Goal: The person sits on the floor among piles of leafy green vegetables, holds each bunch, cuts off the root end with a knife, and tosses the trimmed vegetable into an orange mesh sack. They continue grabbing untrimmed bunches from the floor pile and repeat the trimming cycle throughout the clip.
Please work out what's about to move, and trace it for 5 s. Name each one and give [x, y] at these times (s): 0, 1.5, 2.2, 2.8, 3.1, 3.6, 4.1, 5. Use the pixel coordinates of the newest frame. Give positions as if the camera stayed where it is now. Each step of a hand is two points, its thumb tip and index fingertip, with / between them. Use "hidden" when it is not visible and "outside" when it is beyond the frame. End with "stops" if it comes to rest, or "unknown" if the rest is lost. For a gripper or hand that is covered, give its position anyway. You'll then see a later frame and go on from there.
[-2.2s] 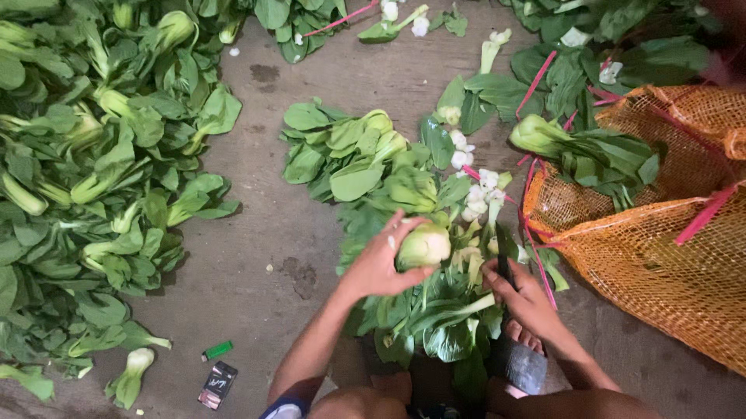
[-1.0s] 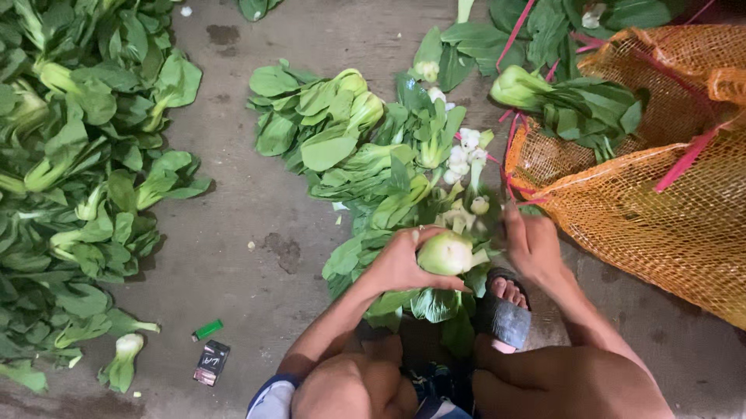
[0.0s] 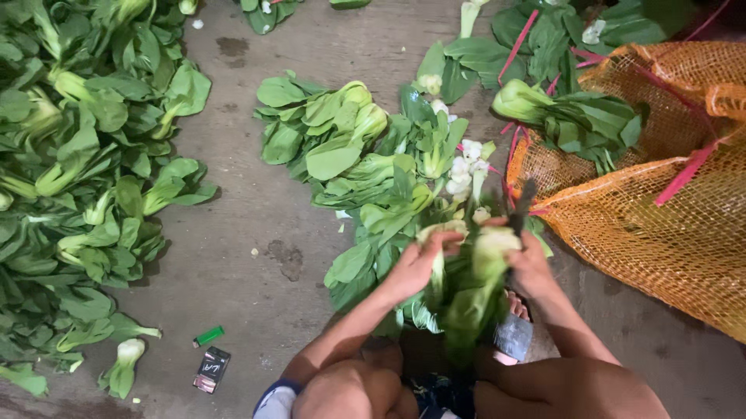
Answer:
black-handled knife: [521, 212] [510, 220] [482, 248] [523, 213] [543, 216] [518, 193] [545, 171] [499, 242]
bok choy with thick pale base: [480, 277] [498, 245] [484, 269] [508, 231] [495, 285] [503, 249] [522, 226] hidden
bok choy with round base: [390, 218] [436, 209] [454, 227] [459, 265] [456, 251] [449, 243] [476, 220] hidden
left hand: [442, 236]/[460, 238] [455, 252]/[431, 161] [458, 255]/[449, 197] [469, 293]/[459, 228] [475, 255]/[459, 207] [458, 231]/[455, 216] [452, 232]/[436, 182] unknown
right hand: [511, 252]/[493, 225] [490, 265]/[506, 217] [471, 275]/[491, 227] [501, 247]/[522, 202] [512, 284]/[502, 232] [508, 237]/[486, 207] [501, 204]/[494, 183] [494, 228]/[486, 223]

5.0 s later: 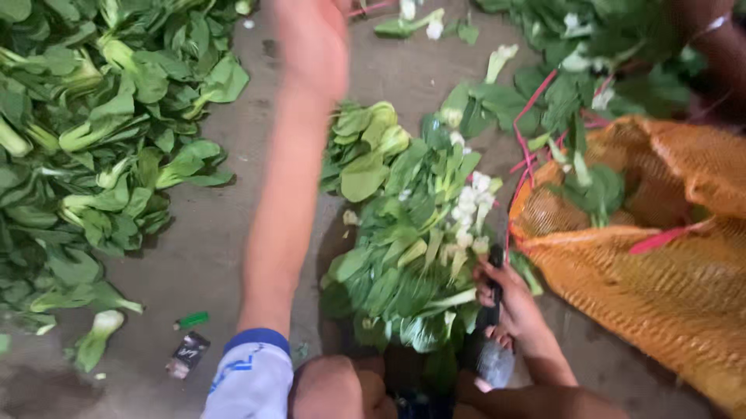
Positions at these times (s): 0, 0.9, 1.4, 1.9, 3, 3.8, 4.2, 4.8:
black-handled knife: [494, 279] [492, 275] [465, 274] [459, 279] [465, 278] [491, 268] [612, 247] [561, 255]
leafy bok choy head: [402, 175] [418, 233] [449, 260] [449, 264] [454, 265] [465, 276] [530, 292] [505, 301]
small slender bok choy: [445, 177] [445, 177] [445, 177] [445, 177] [445, 177] [445, 177] [445, 177] [458, 206]
right hand: [491, 265]/[484, 260] [482, 273]/[483, 270] [494, 265]/[493, 271] [489, 268]/[490, 274] [495, 269]/[495, 278] [468, 281]/[474, 264] [597, 263]/[559, 258] [526, 294]/[519, 265]

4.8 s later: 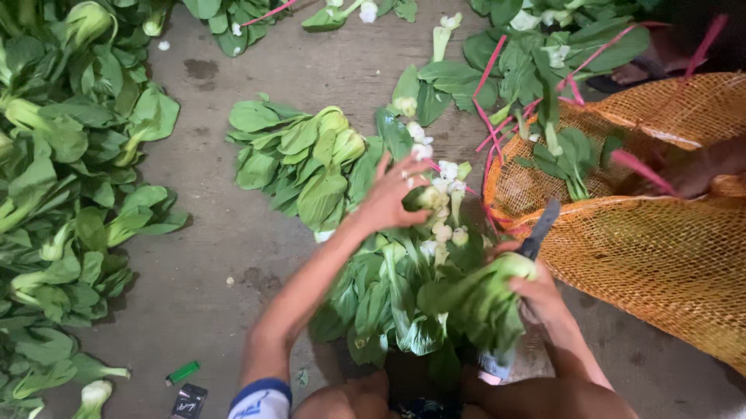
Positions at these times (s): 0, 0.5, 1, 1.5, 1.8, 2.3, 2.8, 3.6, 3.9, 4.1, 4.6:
black-handled knife: [539, 233] [460, 266] [447, 271] [493, 254] [484, 246] [476, 219] [485, 189] [496, 193] [501, 194] [484, 218] [474, 231]
leafy bok choy head: [490, 293] [463, 284] [457, 289] [488, 276] [472, 296] [468, 266] [464, 243] [510, 201] [456, 243] [410, 266] hidden
small slender bok choy: [424, 200] [428, 260] [428, 263] [434, 281] [439, 269] [416, 245] [437, 238] [441, 238] [443, 237] [399, 246] hidden
left hand: [422, 218]/[427, 186] [438, 280]/[432, 240] [437, 284]/[432, 246] [438, 302]/[438, 261] [438, 271]/[440, 246] [415, 233]/[411, 213] [419, 219]/[424, 216] [401, 216]/[373, 191] [460, 286]/[429, 217] [405, 270]/[397, 230] [257, 154]/[251, 140]
right hand: [510, 281]/[498, 249] [453, 286]/[464, 254] [446, 295]/[456, 260] [469, 282]/[481, 245] [462, 302]/[454, 255] [465, 256]/[457, 225] [468, 236]/[444, 206] [505, 186]/[490, 165] [475, 235]/[465, 217] [473, 231]/[459, 222] [461, 246]/[448, 237]

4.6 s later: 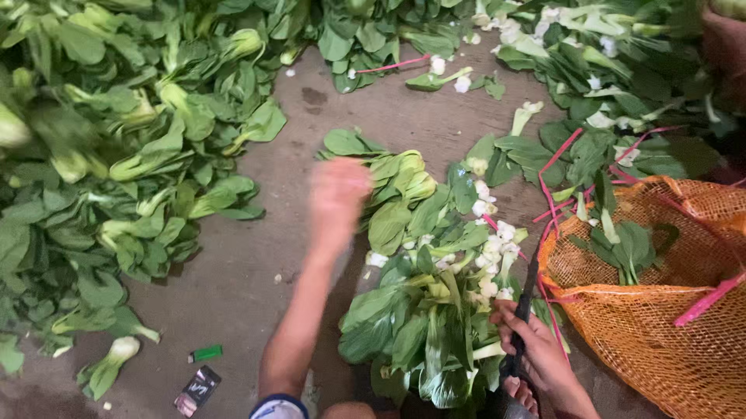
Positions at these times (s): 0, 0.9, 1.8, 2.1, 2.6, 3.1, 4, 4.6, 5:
black-handled knife: [525, 305] [521, 321] [527, 322] [493, 332] [484, 339] [518, 332] [528, 306] hidden hidden
bok choy with yellowish base: [403, 206] [416, 201] [457, 299] [468, 309] [469, 316] [460, 333] [492, 326] hidden hidden
plump bok choy head: [396, 169] [396, 169] [396, 169] [396, 169] [396, 169] [396, 169] [396, 169] [415, 198] [421, 208]
left hand: [364, 182]/[361, 170] [442, 198]/[437, 169] [473, 326]/[459, 265] [490, 346]/[477, 290] [484, 348]/[476, 302] [479, 367]/[474, 316] [473, 322]/[478, 300] [441, 203]/[426, 169] [424, 228]/[418, 188]
right hand: [510, 316]/[496, 304] [507, 327]/[494, 318] [518, 329]/[519, 310] [524, 320]/[521, 324] [518, 325]/[517, 329] [532, 316]/[529, 323] [499, 328]/[509, 295] unknown

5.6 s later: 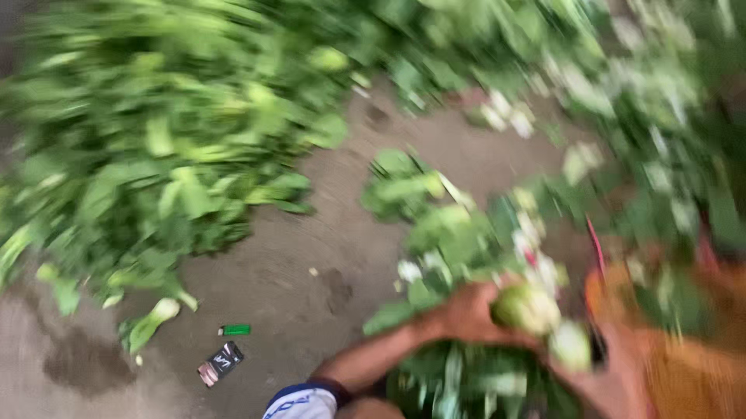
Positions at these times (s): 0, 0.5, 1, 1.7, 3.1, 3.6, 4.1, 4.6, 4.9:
black-handled knife: [596, 343] [525, 358] [517, 361] [603, 370] [556, 345] [536, 354] [534, 355] [522, 344] [512, 349]
bok choy with yellowish base: [568, 349] [538, 371] [533, 371] [561, 405] [481, 347] hidden hidden hidden hidden
plump bok choy head: [523, 311] [530, 333] [529, 347] [510, 359] [473, 312] hidden hidden hidden hidden
small bok choy head: [449, 227] [449, 227] [449, 227] [449, 227] [449, 227] [449, 227] [461, 253] [494, 330] [501, 337]
left hand: [525, 348]/[528, 297] [523, 368]/[513, 307] [518, 378]/[511, 320] [490, 339]/[498, 326] [477, 327]/[480, 325] [488, 166]/[480, 153] [474, 259]/[468, 240] [507, 348]/[499, 316] [505, 356]/[501, 322]
right hand: [547, 351]/[580, 313] [523, 386]/[553, 347] [509, 381]/[547, 353] [556, 404]/[564, 360] [549, 354]/[535, 339] [529, 360]/[514, 349] [527, 366]/[513, 356] [541, 363]/[538, 363] [526, 369]/[535, 371]

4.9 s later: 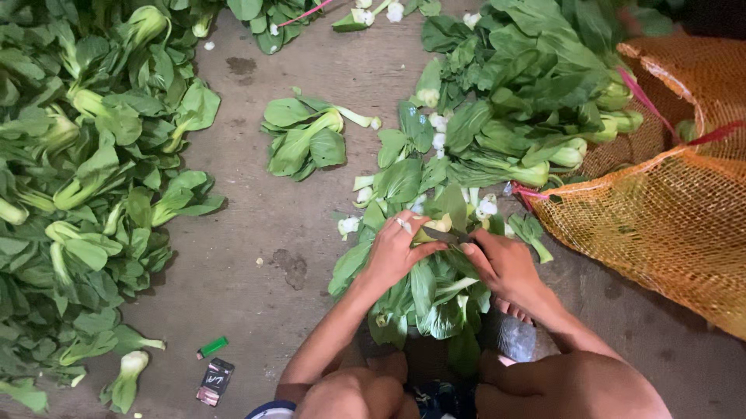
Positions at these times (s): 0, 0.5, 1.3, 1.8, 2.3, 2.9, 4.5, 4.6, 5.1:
black-handled knife: [449, 237] [490, 226] [521, 218] [463, 241] [453, 249] [484, 244] [486, 246] [486, 248] [521, 243]
small bok choy head: [431, 233] [453, 239] [497, 263] [481, 253] [472, 263] [497, 258] [346, 249] hidden hidden
broad-leaved bok choy: [307, 136] [307, 136] [316, 142] [389, 190] [433, 225] [438, 240] [335, 228] [54, 177] hidden
left hand: [442, 247]/[428, 218] [454, 249]/[452, 213] [354, 133]/[327, 119] [416, 222]/[390, 191] [454, 264]/[435, 219] [455, 278]/[431, 234] [295, 244]/[312, 223] [144, 287]/[136, 243] [445, 204]/[433, 156]
right hand: [465, 250]/[476, 248] [479, 247]/[478, 231] [490, 250]/[491, 234] [465, 256]/[477, 239] [464, 268]/[471, 240] [487, 268]/[491, 240] [476, 248]/[466, 245] [474, 250]/[465, 248] [505, 246]/[496, 242]

